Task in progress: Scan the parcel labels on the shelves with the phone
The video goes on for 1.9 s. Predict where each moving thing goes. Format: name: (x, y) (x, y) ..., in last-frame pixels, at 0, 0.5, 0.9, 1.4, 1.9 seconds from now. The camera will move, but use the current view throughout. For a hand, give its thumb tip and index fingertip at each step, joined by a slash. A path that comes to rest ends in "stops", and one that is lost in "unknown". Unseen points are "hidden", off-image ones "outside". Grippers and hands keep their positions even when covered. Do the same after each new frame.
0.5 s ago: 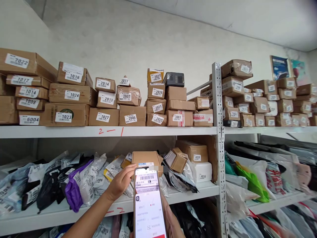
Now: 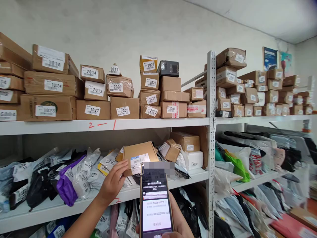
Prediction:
flat brown cardboard parcel with white shipping label: (140, 157) (152, 204) (158, 228) (160, 235) (158, 233)
smartphone: (156, 204) outside outside outside outside
left hand: (123, 173)/(129, 167) (132, 222)/(139, 213) outside/(143, 227) outside/(146, 235) outside
right hand: (158, 230)/(152, 186) (193, 229)/(189, 210) outside/(204, 234) unknown

